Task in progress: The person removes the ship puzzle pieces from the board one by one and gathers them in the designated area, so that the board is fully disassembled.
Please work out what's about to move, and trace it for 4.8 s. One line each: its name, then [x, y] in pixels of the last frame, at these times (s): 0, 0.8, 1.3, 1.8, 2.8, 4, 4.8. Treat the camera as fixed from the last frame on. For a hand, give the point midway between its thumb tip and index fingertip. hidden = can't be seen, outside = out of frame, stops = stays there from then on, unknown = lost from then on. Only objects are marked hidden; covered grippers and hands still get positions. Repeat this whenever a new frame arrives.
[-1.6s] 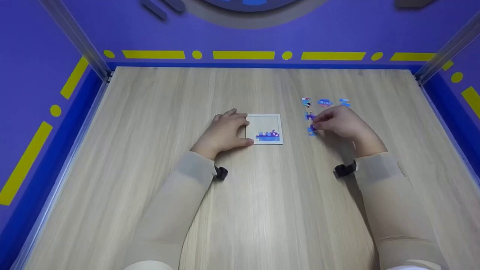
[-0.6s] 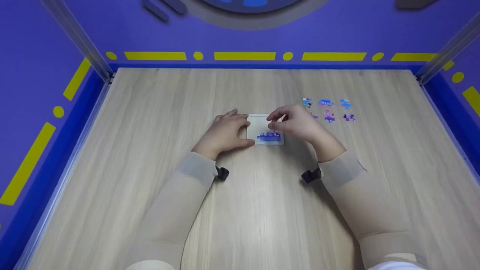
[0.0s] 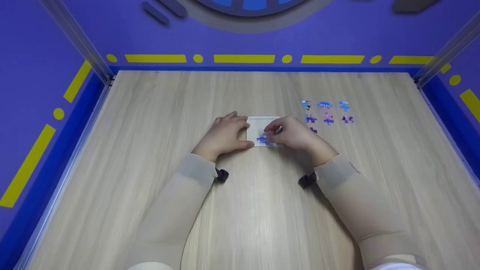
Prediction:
wide blue and purple puzzle piece: [263, 140] [264, 140] [264, 139] [264, 139] [264, 139] [314, 119] [330, 119]
right hand: [268, 139] [269, 143] [269, 144] [270, 143] [271, 140] [321, 120] [337, 119]

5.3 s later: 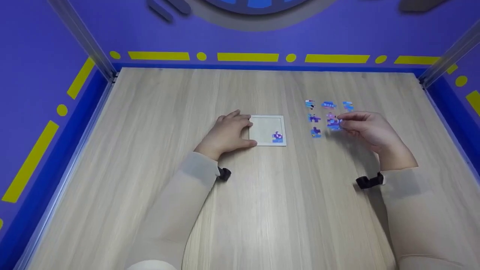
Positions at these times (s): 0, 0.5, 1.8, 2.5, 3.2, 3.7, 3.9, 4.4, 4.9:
wide blue and purple puzzle piece: [334, 124] [335, 133] stops
right hand: [339, 124] [342, 130] [340, 135] [322, 130] [292, 125] [281, 134] [280, 136] [279, 141] [279, 141]

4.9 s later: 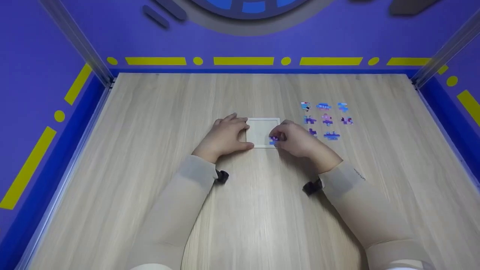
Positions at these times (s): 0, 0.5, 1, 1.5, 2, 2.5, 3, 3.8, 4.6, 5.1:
blue and pink corner puzzle piece: [274, 140] [274, 139] [274, 139] [274, 139] [274, 138] [287, 129] [314, 126] [342, 122] [351, 125] [353, 129]
right hand: [276, 143] [276, 143] [276, 143] [275, 142] [275, 138] [287, 129] [314, 124] [342, 120] [354, 126] [353, 129]

